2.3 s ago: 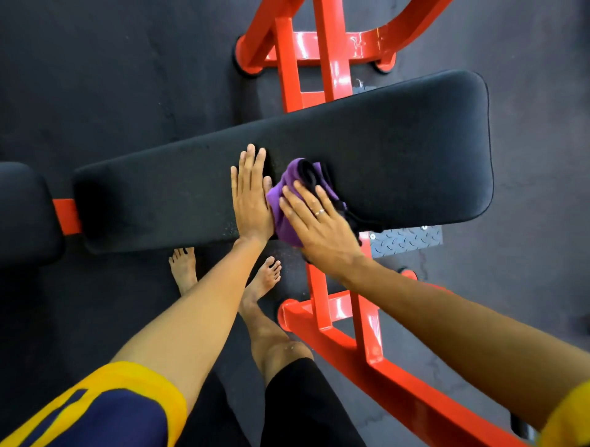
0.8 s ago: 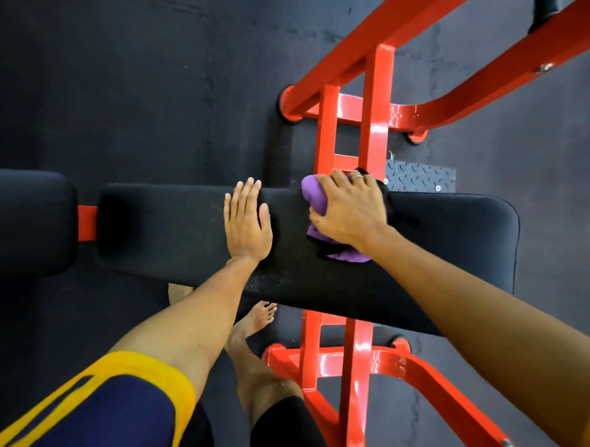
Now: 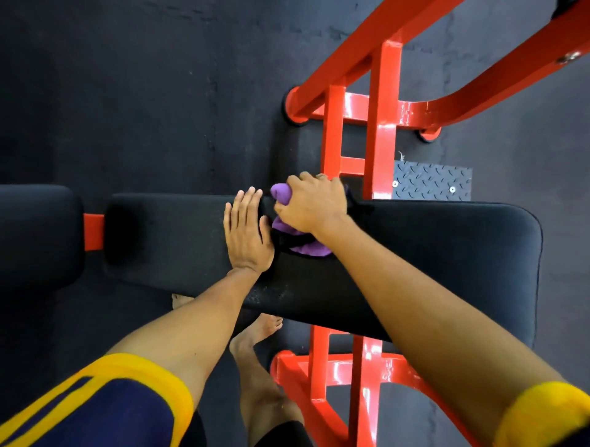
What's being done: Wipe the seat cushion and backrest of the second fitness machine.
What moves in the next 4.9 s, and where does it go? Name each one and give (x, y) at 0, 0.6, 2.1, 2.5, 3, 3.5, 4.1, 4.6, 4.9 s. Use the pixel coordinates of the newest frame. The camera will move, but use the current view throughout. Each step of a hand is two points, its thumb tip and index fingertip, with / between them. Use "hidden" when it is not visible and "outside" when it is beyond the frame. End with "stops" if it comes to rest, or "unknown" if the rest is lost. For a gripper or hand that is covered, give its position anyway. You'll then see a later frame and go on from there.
purple cleaning cloth with black trim: (309, 218) (305, 217) (272, 287) (277, 244) (252, 222) (257, 218) (257, 214) (269, 217) (251, 221)
left hand: (259, 217)/(255, 193) (260, 217)/(254, 192) (216, 265)/(214, 238) (216, 265)/(215, 239) (215, 227)/(215, 208) (214, 210)/(220, 193) (215, 210)/(218, 193) stops
right hand: (280, 206)/(297, 192) (279, 257)/(288, 216) (275, 319)/(262, 284) (265, 264)/(271, 223) (246, 237)/(250, 200) (231, 209)/(247, 190) (224, 212)/(236, 185) (239, 213)/(250, 192) (244, 250)/(234, 217)

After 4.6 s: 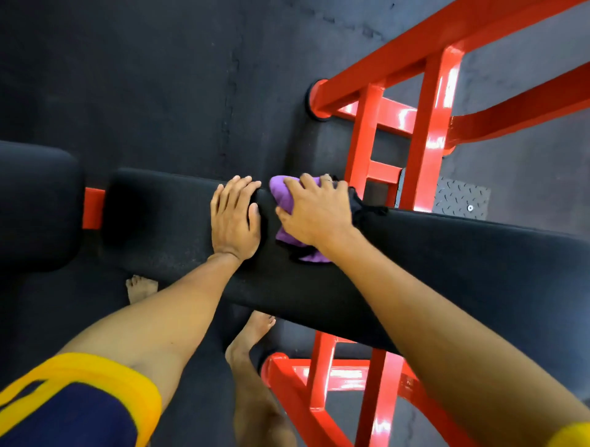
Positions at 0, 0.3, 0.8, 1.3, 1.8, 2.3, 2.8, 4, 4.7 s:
purple cleaning cloth with black trim: (311, 218) (296, 220) (260, 215) (249, 206) (238, 206) (257, 210) (252, 220) (215, 260) (200, 236)
left hand: (250, 203)/(254, 184) (254, 204)/(254, 183) (211, 209)/(212, 185) (197, 204)/(195, 180) (195, 206)/(194, 180) (195, 207)/(193, 180) (193, 207)/(193, 180) (194, 244)/(183, 218) (166, 251)/(153, 230)
right hand: (280, 209)/(291, 187) (285, 252)/(275, 214) (245, 244)/(246, 207) (223, 211)/(232, 180) (210, 196)/(222, 173) (233, 202)/(239, 174) (234, 235)/(236, 191) (224, 293)/(206, 252) (193, 253)/(186, 215)

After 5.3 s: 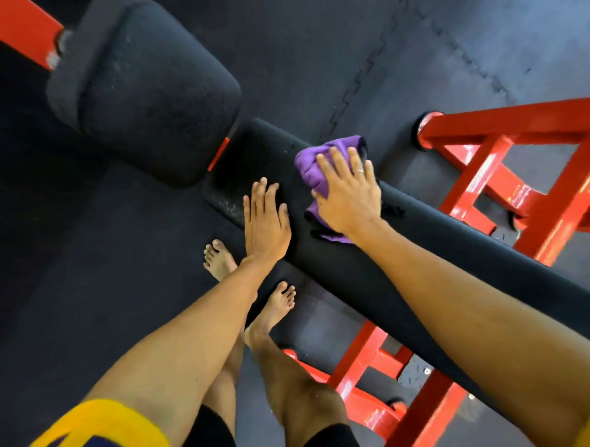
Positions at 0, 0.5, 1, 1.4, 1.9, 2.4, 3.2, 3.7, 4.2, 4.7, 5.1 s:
purple cleaning cloth with black trim: (332, 186) (321, 169) (339, 179) (311, 173) (295, 164) (298, 175) (290, 168) (265, 141) (307, 166) (295, 170) (266, 170)
left hand: (279, 206)/(272, 186) (284, 193)/(268, 174) (283, 192)/(267, 173) (277, 196)/(259, 178) (259, 198)/(236, 190) (256, 209)/(231, 204) (254, 192)/(227, 191) (254, 193)/(228, 191) (252, 192)/(226, 190) (250, 196)/(225, 190) (252, 207)/(224, 207)
right hand: (316, 192)/(327, 157) (295, 164)/(307, 133) (321, 174)/(324, 140) (303, 193)/(283, 169) (283, 186)/(264, 161) (284, 192)/(263, 167) (281, 173)/(263, 149) (241, 140)/(243, 119) (288, 161)/(293, 124) (286, 194)/(265, 171) (246, 185)/(224, 166)

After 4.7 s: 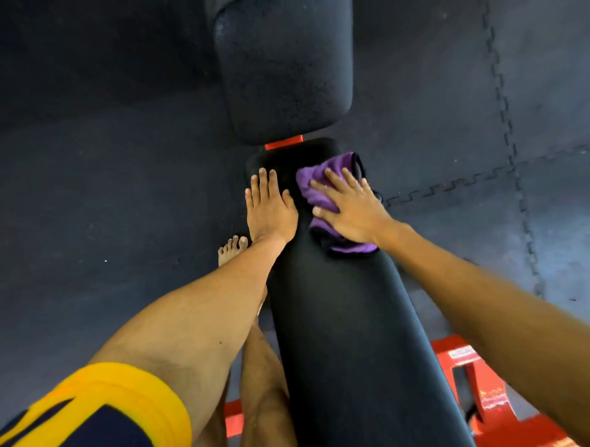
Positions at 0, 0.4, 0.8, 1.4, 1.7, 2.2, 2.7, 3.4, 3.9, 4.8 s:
purple cleaning cloth with black trim: (336, 202) (312, 185) (308, 202) (265, 177) (262, 178) (294, 189) (297, 203) (273, 220) (272, 231) (287, 305)
left hand: (282, 191)/(267, 171) (276, 202)/(254, 182) (275, 216)/(250, 198) (276, 216)/(248, 201) (275, 219)/(247, 205) (269, 236)/(247, 222) (270, 242)/(248, 228) (272, 260)/(251, 244) (276, 274)/(254, 261) (234, 322)/(226, 302)
right hand: (313, 214)/(312, 183) (287, 181)/(283, 154) (299, 213)/(279, 188) (242, 179)/(238, 167) (245, 190)/(239, 185) (282, 210)/(267, 181) (286, 208)/(271, 182) (258, 240)/(243, 224) (246, 248)/(248, 238) (275, 340)/(264, 318)

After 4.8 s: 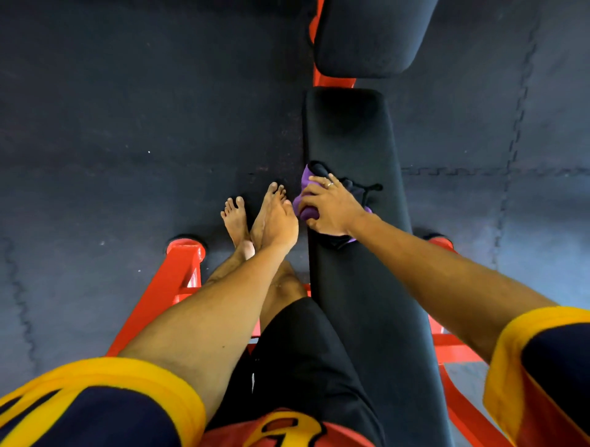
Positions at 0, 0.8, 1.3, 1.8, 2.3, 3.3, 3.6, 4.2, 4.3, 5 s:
purple cleaning cloth with black trim: (323, 201) (324, 163) (348, 41) outside outside outside outside outside outside (332, 26)
left hand: (286, 199)/(277, 189) (320, 126)/(321, 138) (353, 18)/(358, 14) outside outside outside outside outside outside outside
right hand: (309, 223)/(302, 208) (316, 168)/(331, 139) (334, 77)/(377, 17) outside outside outside outside outside outside/(407, 1) (349, 32)/(328, 61)

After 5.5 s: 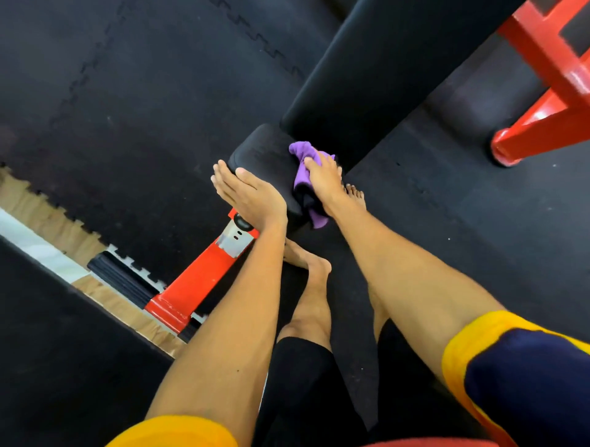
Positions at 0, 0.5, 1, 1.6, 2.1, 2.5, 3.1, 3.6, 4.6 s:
purple cleaning cloth with black trim: (310, 181) (299, 171) (279, 155) (261, 149) (266, 144) (263, 150) (270, 145) (268, 141) (296, 144)
left hand: (237, 174)/(222, 166) (235, 176)/(222, 165) (236, 175)/(224, 166) (236, 175)/(222, 167) (237, 175)/(223, 167) (237, 176)/(224, 168) (233, 158)/(233, 151) (231, 153)/(235, 147) (232, 153)/(236, 146)
right hand: (306, 161)/(309, 156) (278, 148)/(284, 141) (259, 138)/(259, 134) (226, 140)/(240, 152) (233, 136)/(243, 142) (231, 138)/(236, 141) (245, 132)/(247, 137) (246, 133)/(253, 133) (271, 118)/(283, 134)

